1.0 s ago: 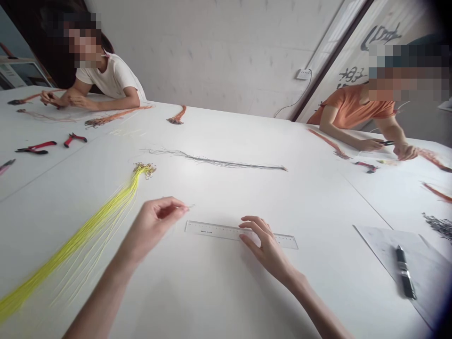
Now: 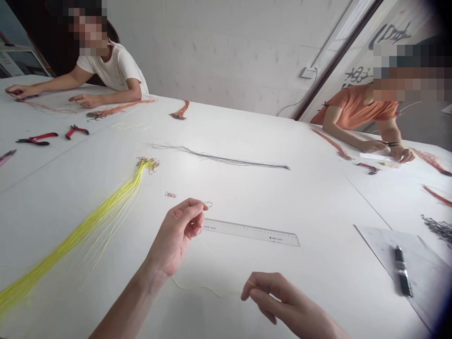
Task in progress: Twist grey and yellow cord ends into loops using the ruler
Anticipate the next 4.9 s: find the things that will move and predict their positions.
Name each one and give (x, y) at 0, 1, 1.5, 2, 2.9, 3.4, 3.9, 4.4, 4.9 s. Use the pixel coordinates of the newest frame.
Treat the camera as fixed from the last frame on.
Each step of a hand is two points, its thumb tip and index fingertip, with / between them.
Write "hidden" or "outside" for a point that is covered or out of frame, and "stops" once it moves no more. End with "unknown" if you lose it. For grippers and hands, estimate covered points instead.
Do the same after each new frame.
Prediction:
single yellow cord with metal hook: (201, 288) (203, 236) (200, 243) (182, 216) (195, 216) stops
left hand: (204, 204)/(204, 215) (195, 235)/(204, 244) (192, 239)/(199, 246) (151, 215)/(153, 216) (191, 214)/(192, 217) (188, 217)/(192, 220) (188, 218)/(193, 222) (188, 222)/(193, 223) (189, 223)/(194, 226)
right hand: (248, 287)/(245, 300) (207, 231)/(210, 248) (201, 241)/(208, 250) (212, 220)/(216, 228) (204, 215)/(201, 219) stops

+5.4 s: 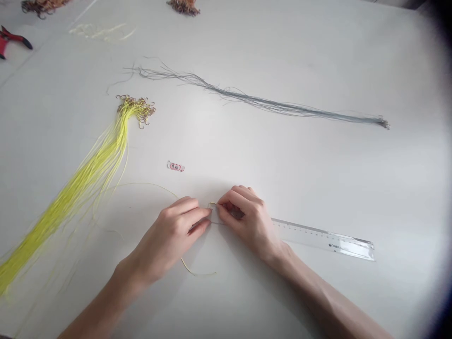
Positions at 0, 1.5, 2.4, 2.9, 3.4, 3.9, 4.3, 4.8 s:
single yellow cord with metal hook: (211, 204) (212, 204) (212, 205) (212, 206) (188, 214) (227, 196) hidden hidden
right hand: (224, 204)/(224, 214) (223, 204)/(223, 213) (223, 204)/(224, 213) (223, 205)/(222, 212) (223, 204)/(219, 208) (239, 198)/(237, 205) unknown

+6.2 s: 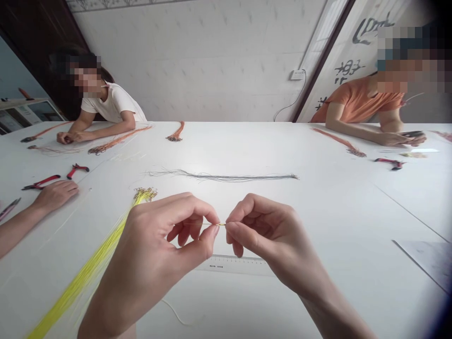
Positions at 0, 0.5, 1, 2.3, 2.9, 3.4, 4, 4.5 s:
right hand: (225, 224)/(233, 234) (224, 226)/(237, 237) (223, 230)/(239, 240) (228, 229)/(234, 236) (226, 221)/(229, 226) (225, 231)/(238, 238) stops

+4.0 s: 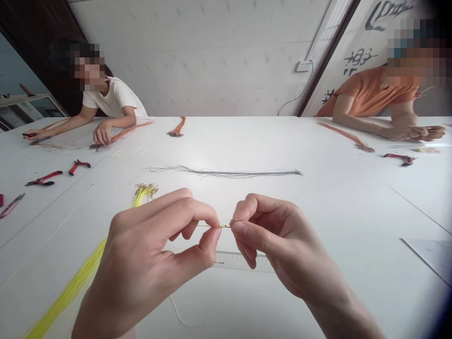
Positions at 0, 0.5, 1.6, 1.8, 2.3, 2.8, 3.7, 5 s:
right hand: (227, 231)/(241, 240) (228, 234)/(242, 239) (233, 226)/(242, 239) (231, 223)/(243, 236) (231, 222)/(240, 235) (231, 225)/(240, 237) (229, 223)/(237, 236) (225, 219)/(245, 238)

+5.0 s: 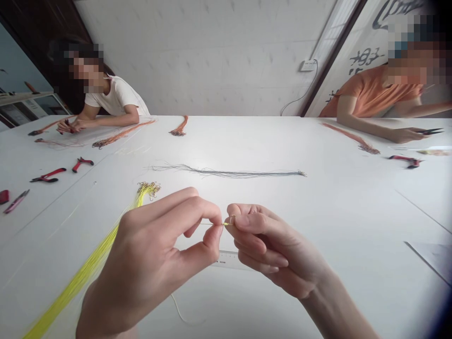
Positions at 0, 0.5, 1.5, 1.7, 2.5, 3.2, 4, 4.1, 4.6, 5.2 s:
right hand: (230, 218)/(251, 237) (229, 213)/(235, 226) (230, 222)/(230, 231) (230, 221)/(234, 236) (231, 221)/(244, 240) (229, 223)/(248, 243) (229, 223)/(251, 245) (230, 224)/(251, 247) (230, 224)/(250, 245) (228, 222)/(242, 242)

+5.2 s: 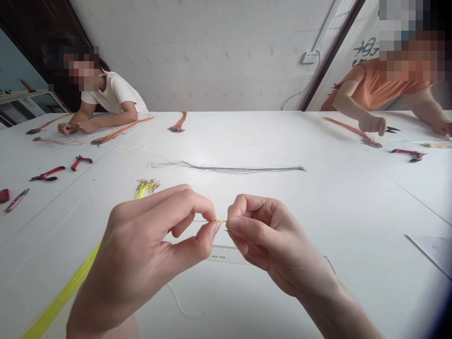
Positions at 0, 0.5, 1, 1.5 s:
right hand: (224, 217)/(239, 237) (225, 219)/(237, 238) (225, 221)/(234, 234) (234, 212)/(238, 224)

